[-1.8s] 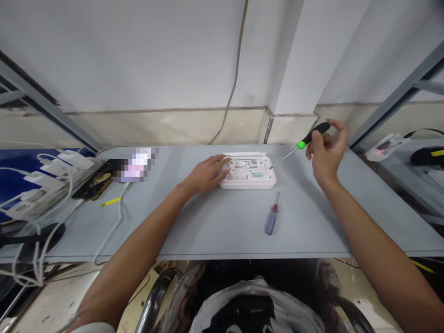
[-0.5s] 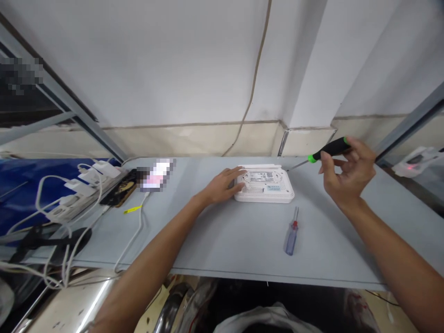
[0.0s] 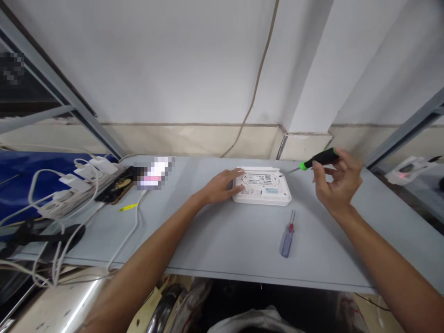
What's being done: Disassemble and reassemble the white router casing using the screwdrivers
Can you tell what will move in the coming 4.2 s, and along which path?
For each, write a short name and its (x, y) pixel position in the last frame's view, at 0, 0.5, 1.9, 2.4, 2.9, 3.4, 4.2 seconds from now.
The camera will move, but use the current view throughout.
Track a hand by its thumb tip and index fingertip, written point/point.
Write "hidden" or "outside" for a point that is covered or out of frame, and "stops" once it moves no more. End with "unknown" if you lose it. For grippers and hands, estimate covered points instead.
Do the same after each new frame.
green and black screwdriver: (309, 164) (291, 155) (290, 157) (297, 163) (295, 150) (298, 159) (296, 154)
right hand: (312, 165)/(337, 147) (287, 153)/(292, 136) (283, 121)/(283, 126) (291, 131)/(283, 136) (291, 116)/(288, 125) (304, 129)/(293, 134) (291, 127)/(290, 132)

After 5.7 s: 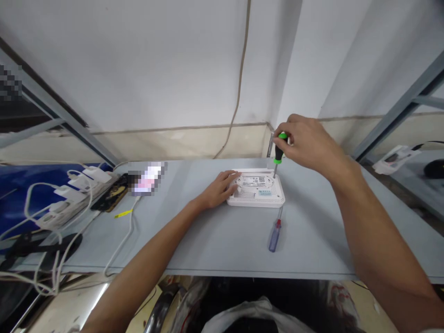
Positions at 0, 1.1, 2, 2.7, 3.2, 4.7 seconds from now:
right hand: (276, 139)/(274, 142) (278, 140)/(263, 121) (281, 138)/(267, 126) (299, 126)/(283, 110) (287, 130)/(277, 115) (281, 130)/(268, 130)

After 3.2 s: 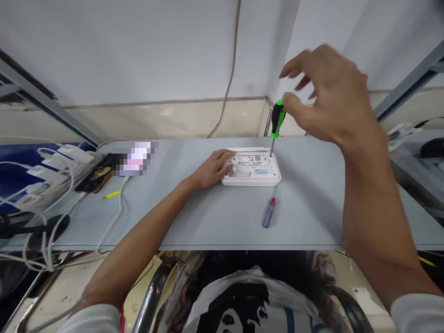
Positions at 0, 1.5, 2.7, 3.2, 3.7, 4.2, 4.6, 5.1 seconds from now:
right hand: (286, 101)/(275, 83) (279, 103)/(265, 104) (278, 122)/(265, 108) (268, 119)/(260, 116) (260, 118)/(264, 103) (263, 116)/(266, 98) (265, 120)/(270, 88) (268, 125)/(266, 94)

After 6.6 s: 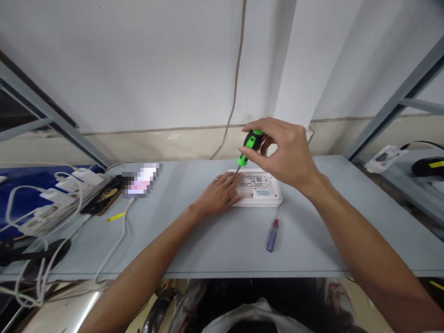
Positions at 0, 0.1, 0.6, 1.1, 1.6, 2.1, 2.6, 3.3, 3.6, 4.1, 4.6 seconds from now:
green and black screwdriver: (245, 156) (248, 152) (233, 172) (227, 175) (226, 181) (227, 176) (229, 174) (226, 174) (228, 178) (230, 176) (226, 172)
left hand: (244, 198)/(245, 176) (241, 194)/(242, 175) (225, 184)/(232, 181) (224, 185)/(226, 187) (229, 184)/(226, 185) (232, 183)/(228, 188) (231, 184)/(229, 185) (232, 183)/(230, 183) (232, 183)/(237, 180) (236, 190)/(236, 187) (236, 188)/(233, 185)
right hand: (242, 150)/(242, 139) (246, 147)/(247, 136) (225, 168)/(223, 157) (225, 168)/(213, 160) (222, 171)/(210, 165) (224, 164)/(212, 157) (216, 167)/(215, 161) (221, 169)/(212, 164) (228, 163)/(216, 159) (233, 163)/(219, 159) (240, 159)/(223, 156)

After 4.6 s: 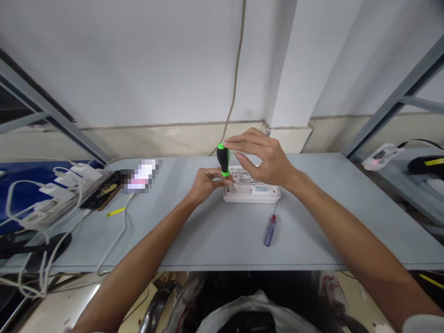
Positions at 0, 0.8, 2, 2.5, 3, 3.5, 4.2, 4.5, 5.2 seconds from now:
right hand: (239, 154)/(222, 150) (238, 158)/(221, 151) (236, 166)/(216, 156) (229, 171)/(214, 144) (226, 173)/(218, 131) (228, 174)/(218, 134) (231, 171)/(214, 144) (226, 210)/(193, 192) (235, 171)/(206, 179)

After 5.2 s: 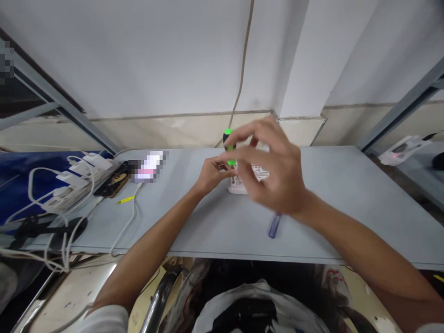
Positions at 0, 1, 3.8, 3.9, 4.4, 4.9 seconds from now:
green and black screwdriver: (231, 155) (227, 162) (231, 152) (240, 140) (263, 123) (248, 133)
left hand: (241, 170)/(231, 170) (230, 169)/(234, 171) unknown
right hand: (241, 158)/(209, 166) (214, 151)/(208, 145) (229, 149)/(212, 142) (238, 140)/(222, 133) (272, 103)/(261, 94) (252, 119)/(238, 112)

